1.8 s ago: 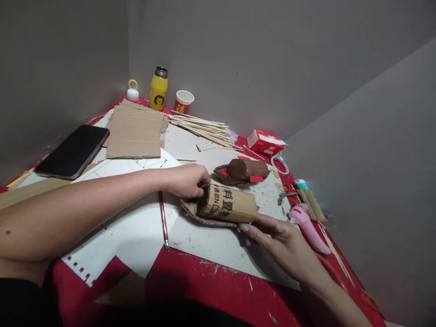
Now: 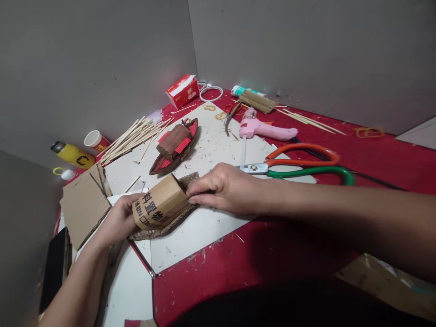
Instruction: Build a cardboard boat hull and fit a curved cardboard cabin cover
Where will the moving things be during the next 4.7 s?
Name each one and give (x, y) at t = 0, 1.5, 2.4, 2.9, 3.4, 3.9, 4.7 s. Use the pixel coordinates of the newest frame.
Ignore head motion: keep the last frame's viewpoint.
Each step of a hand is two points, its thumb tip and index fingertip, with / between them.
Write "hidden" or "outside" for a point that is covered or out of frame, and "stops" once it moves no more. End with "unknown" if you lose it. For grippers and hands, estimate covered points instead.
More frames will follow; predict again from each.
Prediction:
cardboard boat with curved printed cabin cover: (162, 207) (169, 211) (178, 211) (175, 211) (176, 212) (176, 212) (165, 212)
left hand: (157, 219)/(160, 212) (161, 217)/(165, 217) stops
right hand: (192, 201)/(189, 207) (200, 211)/(197, 215) (193, 214)/(209, 220) (194, 215)/(211, 221) (195, 217)/(193, 220) (195, 217)/(196, 219) (196, 214)/(196, 211)

